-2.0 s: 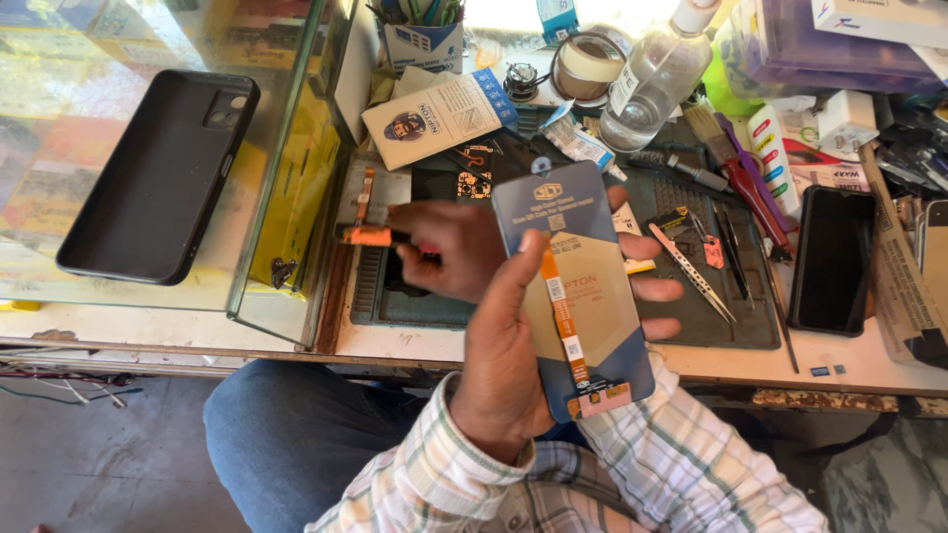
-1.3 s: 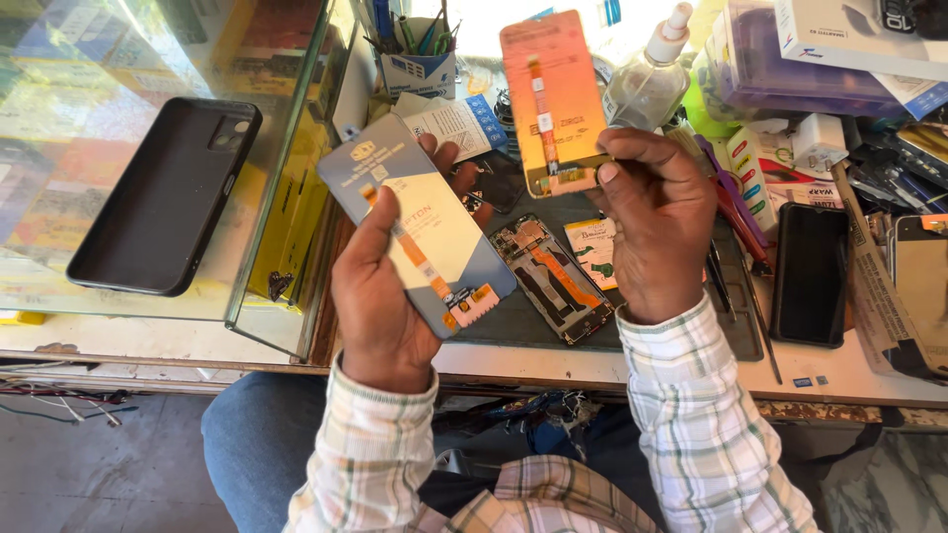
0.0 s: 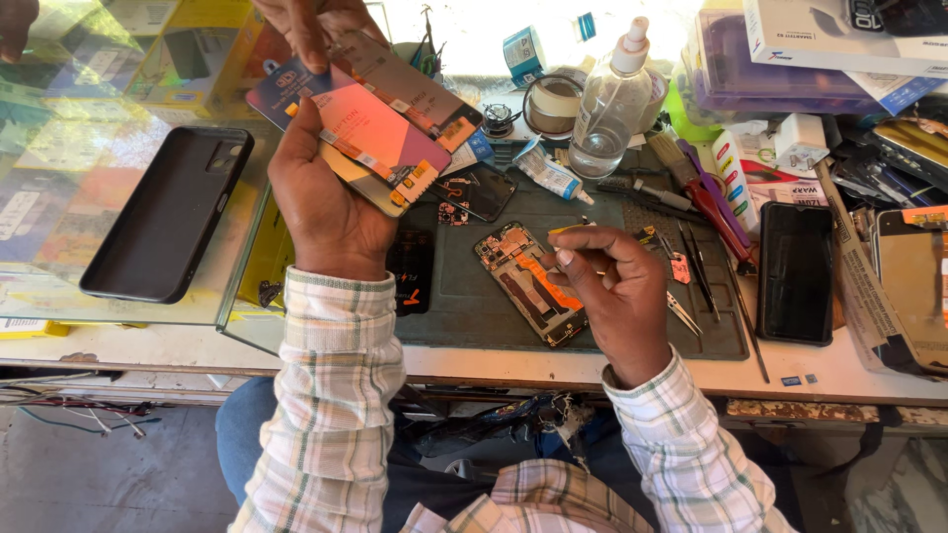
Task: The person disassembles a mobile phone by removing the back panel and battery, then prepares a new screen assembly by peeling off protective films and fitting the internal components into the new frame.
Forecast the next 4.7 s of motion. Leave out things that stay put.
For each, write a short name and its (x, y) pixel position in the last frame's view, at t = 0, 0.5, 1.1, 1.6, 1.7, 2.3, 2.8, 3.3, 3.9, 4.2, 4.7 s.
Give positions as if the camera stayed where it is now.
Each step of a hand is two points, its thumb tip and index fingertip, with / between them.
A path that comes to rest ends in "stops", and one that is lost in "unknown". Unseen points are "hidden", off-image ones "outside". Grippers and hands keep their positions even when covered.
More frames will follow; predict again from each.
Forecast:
screen assembly with blue printed film: (350, 136) (342, 103) (329, 94) (331, 84) (329, 84) (330, 79) (225, 33) hidden hidden hidden hidden
screen assembly with reflective back and orange flex cable: (406, 89) (412, 86) (396, 69) (398, 57) (398, 56) (394, 41) (358, 27) hidden hidden hidden hidden
left hand: (297, 101)/(337, 70) (288, 88)/(327, 50) (278, 72)/(322, 42) (274, 65)/(323, 33) (270, 64)/(321, 28) (268, 46)/(310, 26) (145, 82)/(302, 7) (391, 261)/(390, 233) (429, 305)/(420, 273) (425, 305)/(418, 278) (435, 312)/(434, 293)
right hand: (564, 256)/(563, 242) (551, 266)/(548, 251) (549, 267)/(543, 254) (557, 279)/(552, 265) (565, 282)/(560, 268) (616, 301)/(615, 292) (611, 305)/(611, 294) (607, 308)/(606, 295) (598, 312)/(596, 300) stops

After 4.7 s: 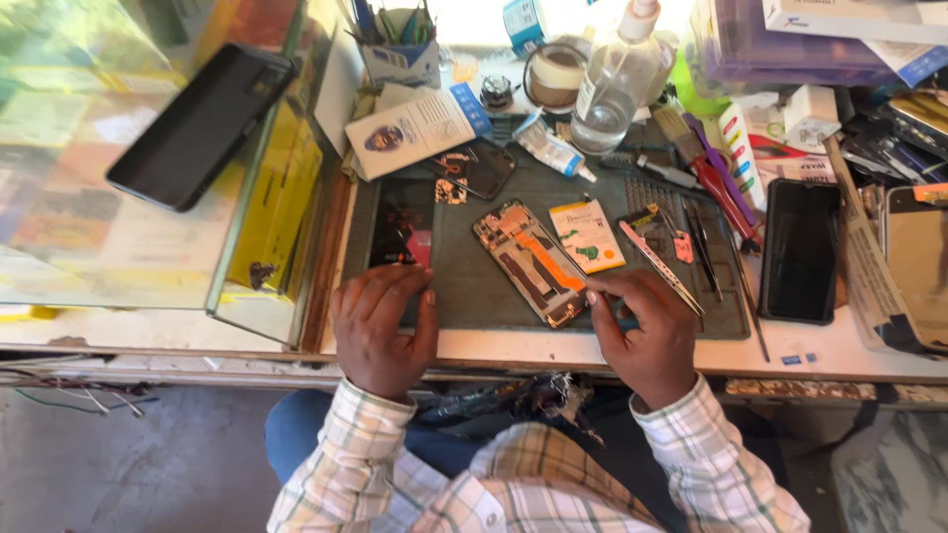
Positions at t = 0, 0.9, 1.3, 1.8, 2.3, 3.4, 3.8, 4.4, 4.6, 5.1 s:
left hand: (427, 289)/(426, 270) (430, 289)/(429, 273) (432, 290)/(431, 278) (432, 297)/(423, 294) stops
right hand: (596, 292)/(594, 280) (622, 305)/(597, 299) (622, 299)/(598, 287) stops

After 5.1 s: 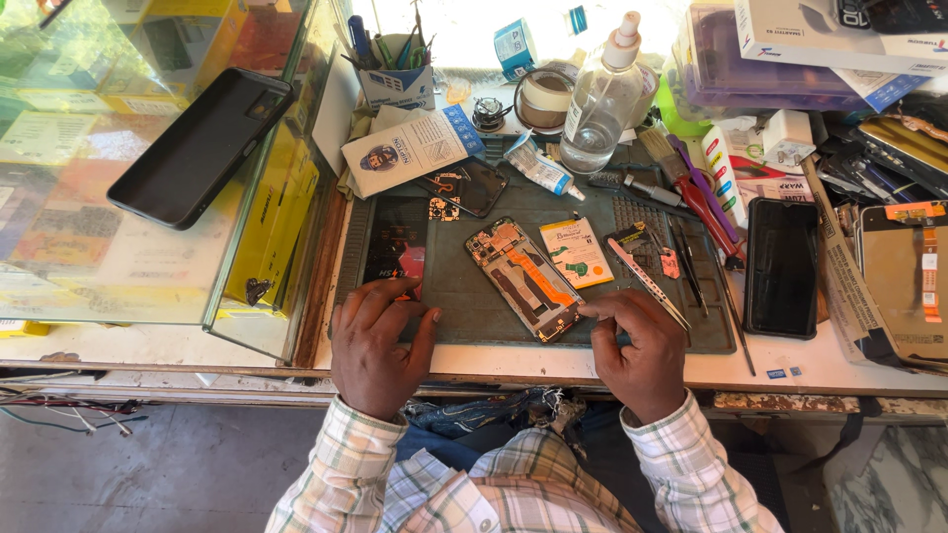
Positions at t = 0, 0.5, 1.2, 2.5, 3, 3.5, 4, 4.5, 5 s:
right hand: (609, 316)/(589, 305) (607, 315)/(590, 304) (607, 316)/(589, 304) (606, 318)/(588, 305) (605, 311)/(590, 298) (529, 356)/(564, 279) (534, 344)/(564, 289) (516, 353)/(546, 302) (530, 335)/(552, 309)

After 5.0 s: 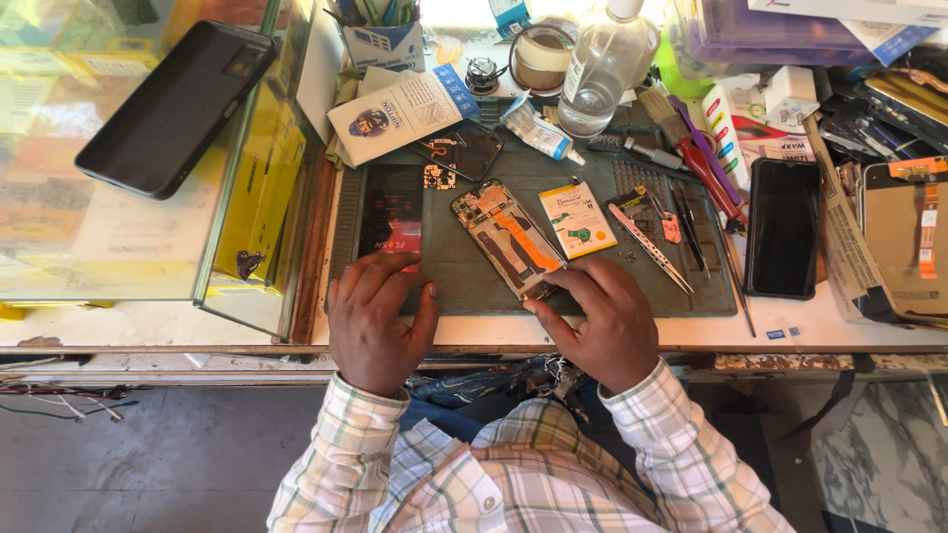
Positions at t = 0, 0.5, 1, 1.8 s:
right hand: (529, 306)/(552, 278) (537, 296)/(553, 276) (543, 292)/(555, 274) (542, 290)/(555, 275)

